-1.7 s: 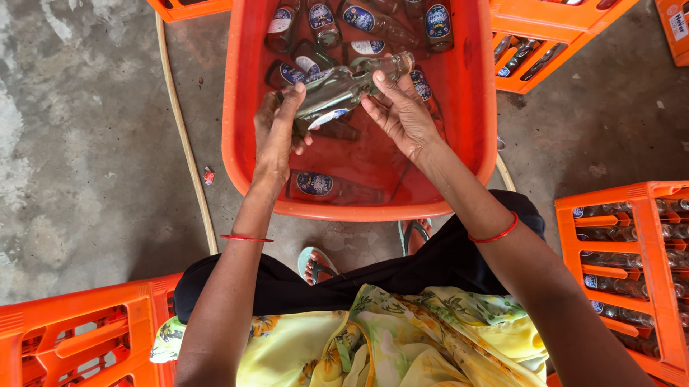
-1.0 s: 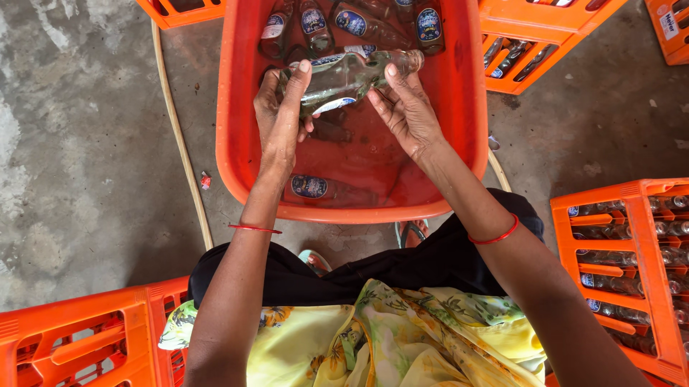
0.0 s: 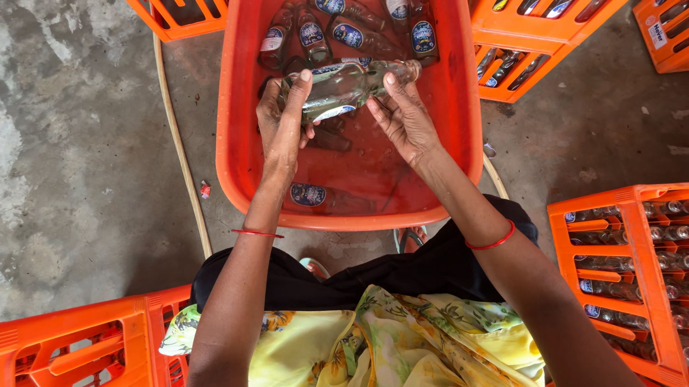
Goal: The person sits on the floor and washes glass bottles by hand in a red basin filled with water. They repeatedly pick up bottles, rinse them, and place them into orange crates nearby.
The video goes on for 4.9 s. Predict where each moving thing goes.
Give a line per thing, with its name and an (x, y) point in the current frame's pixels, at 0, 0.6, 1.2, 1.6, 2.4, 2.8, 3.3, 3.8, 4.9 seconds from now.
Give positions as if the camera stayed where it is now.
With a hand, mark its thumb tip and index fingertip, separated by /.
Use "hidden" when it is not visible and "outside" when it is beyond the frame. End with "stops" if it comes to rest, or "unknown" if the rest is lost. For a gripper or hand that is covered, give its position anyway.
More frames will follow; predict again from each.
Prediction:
clear glass bottle with blue label: (349, 89) (347, 86) (353, 82) (354, 98) (344, 79) (344, 99) (332, 101) (322, 90) (319, 93)
left hand: (306, 71)/(303, 93) (308, 70)/(305, 88) (281, 79)/(305, 96) (279, 95)/(307, 95) (284, 83)/(286, 74) (266, 81)/(271, 78) (270, 78)/(277, 75) (267, 76)/(268, 69) (286, 69)/(280, 66)
right hand: (390, 79)/(388, 69) (391, 78)/(386, 72) (403, 73)/(413, 57) (395, 64)/(401, 62) (413, 89)/(409, 70) (399, 88)/(400, 69) (396, 96)/(399, 80) (386, 93)/(377, 85) (383, 90)/(383, 92)

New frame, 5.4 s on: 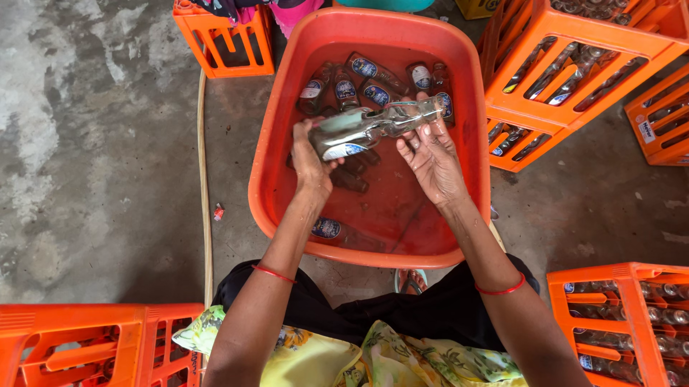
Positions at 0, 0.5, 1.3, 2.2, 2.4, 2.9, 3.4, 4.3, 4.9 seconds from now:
clear glass bottle with blue label: (371, 127) (365, 127) (353, 129) (354, 128) (357, 128) (412, 195) (402, 209) (401, 133) (419, 128)
left hand: (305, 119)/(326, 118) (301, 115)/(317, 113) (293, 110)/(304, 110) (321, 106)/(319, 100) (332, 111)/(324, 100) (404, 193)/(399, 163) (373, 234)/(375, 224) (445, 182)/(445, 172) (380, 222)/(378, 199)
right hand: (425, 129)/(425, 98) (426, 132)/(429, 102) (420, 137)/(418, 112) (416, 142)/(416, 135) (418, 141)/(410, 137) (412, 152)/(407, 157) (385, 177)/(388, 165) (375, 149)/(369, 88) (433, 155)/(391, 113)

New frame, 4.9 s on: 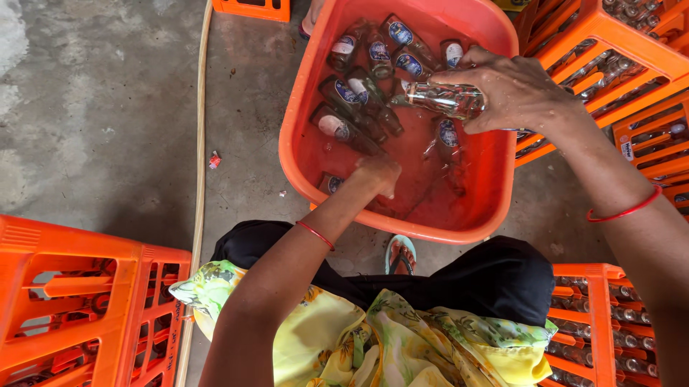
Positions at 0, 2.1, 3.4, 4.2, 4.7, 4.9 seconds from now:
clear glass bottle with blue label: (463, 101) outside hidden hidden hidden hidden
clear glass bottle with blue label: (344, 131) (344, 131) (373, 134) (426, 109) (379, 154) (387, 148)
left hand: (390, 197)/(390, 174) outside (358, 148)/(372, 115) (423, 145)/(414, 119) (362, 188)/(358, 158) (385, 168)/(377, 134)
right hand: (471, 132)/(435, 80) (410, 180)/(401, 159) (386, 139)/(384, 129) (432, 59)/(439, 72) (388, 125)/(403, 121) (382, 117)/(419, 105)

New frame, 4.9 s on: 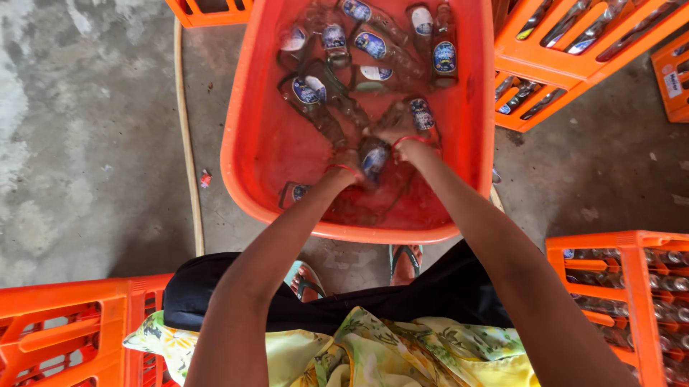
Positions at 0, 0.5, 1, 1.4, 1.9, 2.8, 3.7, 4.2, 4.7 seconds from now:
clear glass bottle with blue label: (378, 154) (440, 67) (404, 55) (412, 64) (376, 85) (368, 77) (457, 60) (453, 57) (405, 41)
left hand: (377, 177)/(365, 140) (369, 127)/(351, 88) (330, 60)/(340, 62) (316, 44)/(331, 40) (321, 53)/(334, 73) (314, 37)/(317, 52) (446, 54)/(431, 31) (448, 48)/(430, 28) (355, 24)/(346, 22)
right hand: (365, 123)/(405, 102) (461, 38)/outside (445, 40)/(450, 35) (448, 39)/(473, 25) (448, 74)/(442, 60) (435, 83)/(433, 68) (529, 54)/(513, 64) (515, 58)/(503, 63) (494, 41)/(484, 24)

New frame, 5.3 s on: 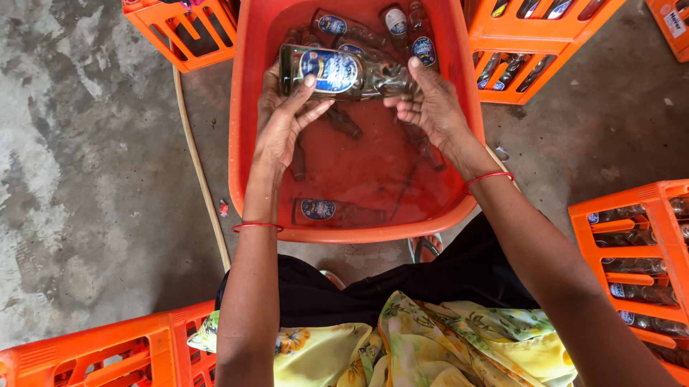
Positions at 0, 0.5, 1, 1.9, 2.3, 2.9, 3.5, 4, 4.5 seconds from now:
clear glass bottle with blue label: (347, 74) (320, 91) (328, 90) (314, 91) (310, 90) (309, 90) (375, 147) (388, 177) (381, 172)
left hand: (305, 76)/(297, 65) (288, 67)/(276, 71) (263, 79)/(284, 79) (262, 74)/(272, 81) (269, 69)/(271, 81) (306, 77)/(282, 70) (340, 190)/(334, 162) (361, 215)/(360, 201) (361, 215)/(362, 209)
right hand: (416, 61)/(404, 80) (383, 90)/(371, 102) (403, 74)/(400, 80) (395, 93)/(387, 93) (391, 100)/(384, 100) (385, 101)/(371, 107) (360, 137)/(374, 110) (367, 178)/(369, 154) (374, 179)/(366, 152)

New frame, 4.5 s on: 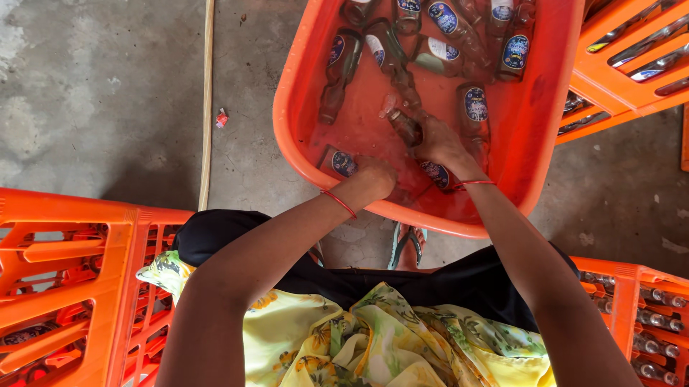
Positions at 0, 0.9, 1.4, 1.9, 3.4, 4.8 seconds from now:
clear glass bottle with blue label: (423, 148) (432, 59) (426, 137) (503, 28) (412, 64) (407, 54)
left hand: (382, 183)/(383, 177) (399, 193)/(397, 169) (410, 184)/(412, 149) (404, 178)/(409, 131) (372, 5)/(368, 28) (415, 27)/(401, 2)
right hand: (414, 153)/(416, 121) (427, 41)/(446, 26) (397, 117)/(414, 106) outside (490, 79)/(492, 69) (461, 86)/(442, 87)

